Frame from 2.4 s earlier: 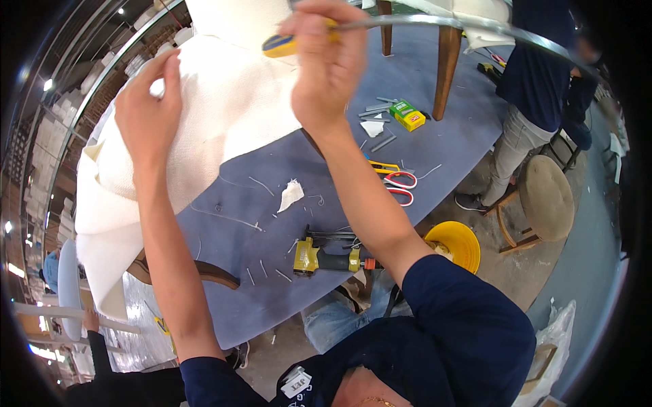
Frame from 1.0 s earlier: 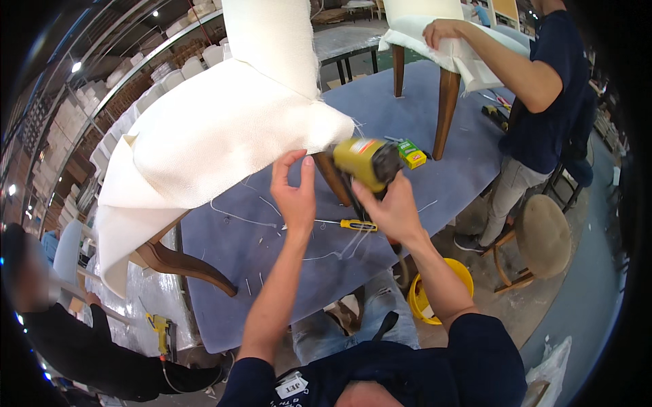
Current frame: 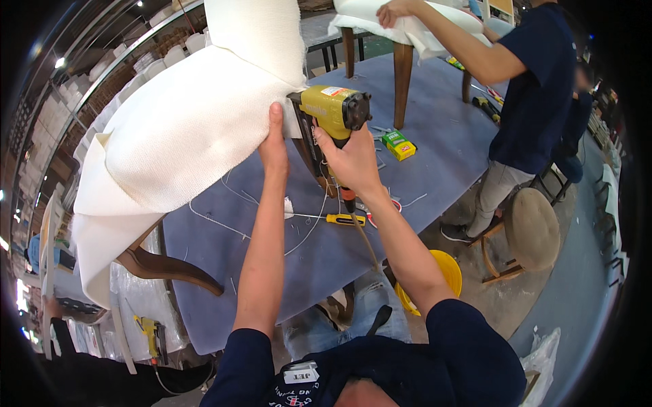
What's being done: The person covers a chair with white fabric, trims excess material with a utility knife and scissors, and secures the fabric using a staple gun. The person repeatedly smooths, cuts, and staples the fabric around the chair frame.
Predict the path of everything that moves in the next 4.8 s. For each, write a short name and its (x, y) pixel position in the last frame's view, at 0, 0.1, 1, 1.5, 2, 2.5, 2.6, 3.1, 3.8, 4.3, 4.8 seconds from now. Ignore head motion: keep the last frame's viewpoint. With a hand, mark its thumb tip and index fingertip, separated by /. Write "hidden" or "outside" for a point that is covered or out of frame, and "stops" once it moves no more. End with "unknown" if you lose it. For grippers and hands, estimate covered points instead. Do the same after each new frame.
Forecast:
wooden chair covered in white fabric: (199, 127) (201, 125) (200, 133) (193, 138) (207, 124) (207, 134) (211, 135) (184, 121) (121, 139) (137, 135) (193, 105)
yellow pneumatic staple gun: (331, 122) (334, 124) (319, 129) (314, 221) (290, 271) stops
left hand: (273, 106)/(270, 102) (274, 107)/(274, 102) (268, 113)/(278, 104) (257, 179)/(258, 165) (115, 160)/(107, 159) (94, 202)/(96, 191) (88, 241)/(90, 226) (111, 170)/(117, 157) (78, 210)/(83, 194) (73, 165)/(71, 168) (109, 140)/(116, 167)
right hand: (318, 130)/(328, 109) (321, 132)/(330, 113) (306, 141)/(308, 124) (313, 234)/(309, 203) (287, 286)/(281, 274) (312, 259)/(305, 253) (342, 217)/(335, 213) (354, 17)/(355, 6) outside outside outside

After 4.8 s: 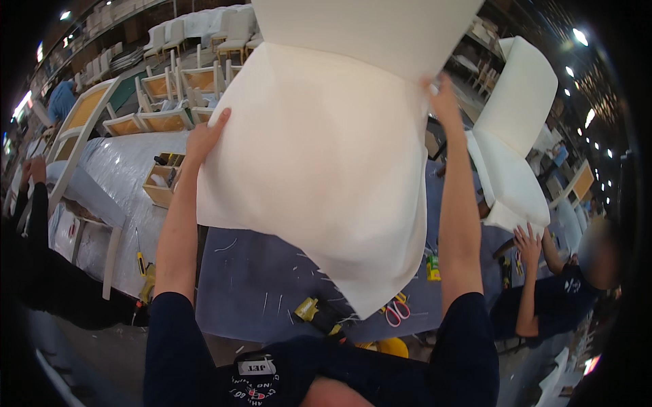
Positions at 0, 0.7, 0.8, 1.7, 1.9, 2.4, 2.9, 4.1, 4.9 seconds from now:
wooden chair covered in white fabric: (331, 153) (318, 139) (316, 140) (309, 196) (306, 193) (267, 257) (267, 257) (291, 264) (304, 289)
left hand: (227, 113)/(211, 134) (243, 112)/(220, 117) (240, 111)/(217, 117) (190, 147)/(181, 132) (199, 148)/(199, 130) (265, 347)/(265, 329) (222, 324)/(222, 301) (210, 300)/(215, 291) (271, 299)/(284, 239)
right hand: (422, 77)/(440, 74) (403, 127)/(418, 135) (401, 129)/(415, 139) (423, 171)/(434, 169) (431, 162)/(438, 155) (247, 219)/(268, 190) (249, 229)/(268, 192) (265, 295)/(258, 291) (265, 301)/(253, 299)

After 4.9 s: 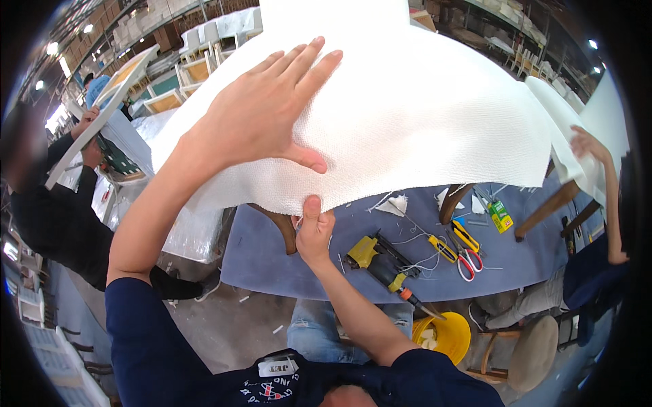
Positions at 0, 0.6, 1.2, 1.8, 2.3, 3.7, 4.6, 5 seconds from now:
wooden chair covered in white fabric: (367, 112) (316, 139) (316, 139) (316, 139) (316, 139) (316, 139) (376, 104) (356, 95)
yellow pneumatic staple gun: (379, 263) (379, 263) (384, 236) (332, 202) (375, 227) (371, 257) stops
left hand: (318, 173)/(336, 55) (319, 166)/(339, 84) (315, 146)/(339, 79) (317, 135)/(343, 75) (329, 145)/(327, 71) (494, 104)/(485, 70) (457, 68)/(425, 28) (440, 129)/(438, 57)
right hand: (310, 200)/(294, 207) (342, 221)/(345, 216) (372, 247)/(397, 215) (321, 207)/(332, 192) (366, 229)/(381, 205) (433, 161)/(425, 166) (413, 156)/(399, 157) (407, 163)/(392, 160)

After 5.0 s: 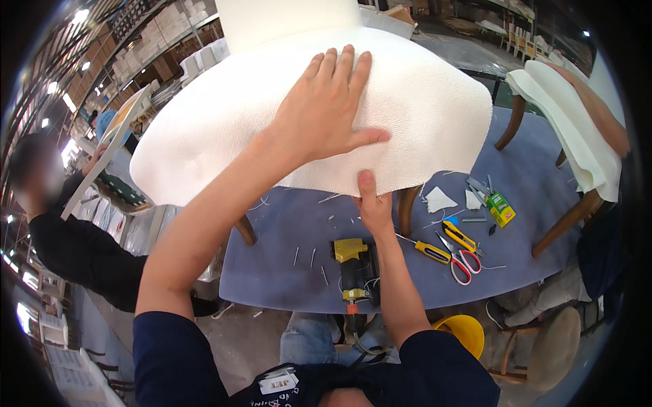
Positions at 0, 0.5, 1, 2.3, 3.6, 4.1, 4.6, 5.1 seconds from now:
wooden chair covered in white fabric: (311, 112) (297, 111) (297, 111) (297, 111) (317, 112) (347, 124) (401, 142) (328, 98)
yellow pneumatic staple gun: (354, 268) (354, 268) (356, 265) (390, 175) (371, 299) stops
left hand: (384, 132)/(363, 55) (366, 141)/(379, 67) (377, 137)/(388, 65) (357, 130)/(378, 63) (226, 120)/(213, 95) unknown
right hand: (365, 173)/(355, 171) (348, 231)/(355, 221) (356, 268)/(363, 233) (377, 176)/(386, 159) (418, 187)/(428, 175) (522, 173)/(500, 176) (409, 192)/(418, 195) (305, 222)/(321, 198)

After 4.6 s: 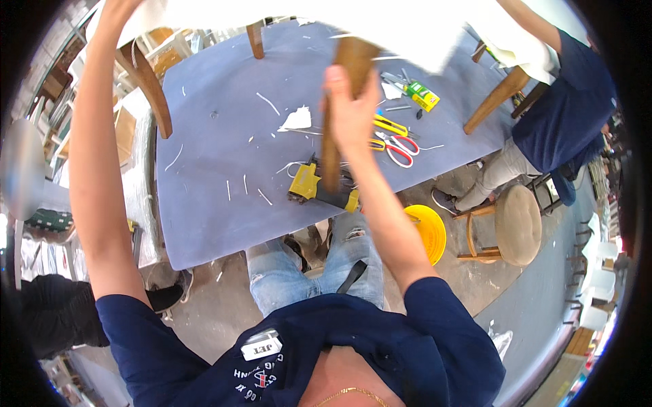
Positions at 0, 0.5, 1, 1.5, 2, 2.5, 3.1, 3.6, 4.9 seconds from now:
wooden chair covered in white fabric: (316, 15) outside (172, 13) (196, 19) (174, 31) (161, 62) (167, 68) (156, 105) (200, 47)
yellow utility knife: (390, 125) (390, 125) (386, 129) (436, 103) (429, 107) (113, 170) (126, 170) (207, 183) hidden
left hand: outside outside (156, 118)/(143, 87) outside (139, 97)/(98, 90) (126, 113)/(109, 111) (121, 111)/(104, 111) (170, 117)/(102, 90) (186, 134)/(175, 129)
right hand: (333, 69)/(343, 78) (231, 140)/(241, 114) (379, 128)/(384, 115) (441, 87)/(447, 75) (425, 101)/(410, 90) (178, 130)/(194, 104) (183, 146)/(188, 116) (268, 136)/(268, 93) (205, 130)/(205, 117)

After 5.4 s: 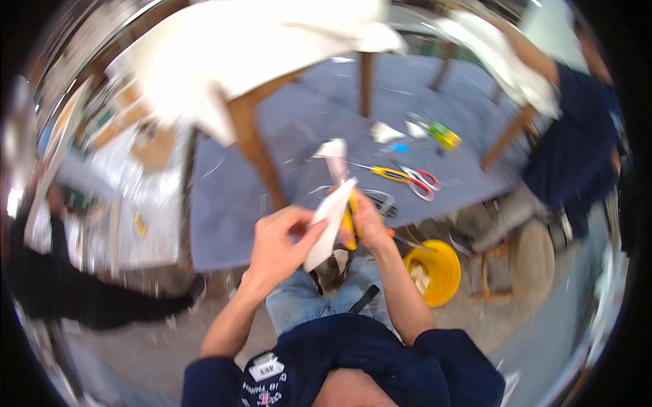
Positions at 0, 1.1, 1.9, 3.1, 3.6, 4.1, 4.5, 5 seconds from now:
wooden chair covered in white fabric: (250, 56) (250, 56) (256, 64) (274, 50) (300, 45) (301, 53) (291, 62) (275, 67)
yellow utility knife: (348, 216) (376, 107) (273, 141) (409, 162) (417, 198) (421, 217) (381, 196) (364, 200)
left hand: (324, 226)/(318, 219) (225, 143)/(224, 124) (191, 89)/(182, 84) (245, 142)/(238, 135) (167, 120)/(182, 135) outside (233, 69)/(227, 44) (225, 79)/(215, 79)
right hand: (352, 207)/(329, 197) (369, 112)/(368, 97) (250, 139)/(294, 112) (403, 156)/(407, 142) (407, 197)/(416, 178) (405, 225)/(424, 198) (385, 215)/(393, 168) (366, 192)/(378, 158)

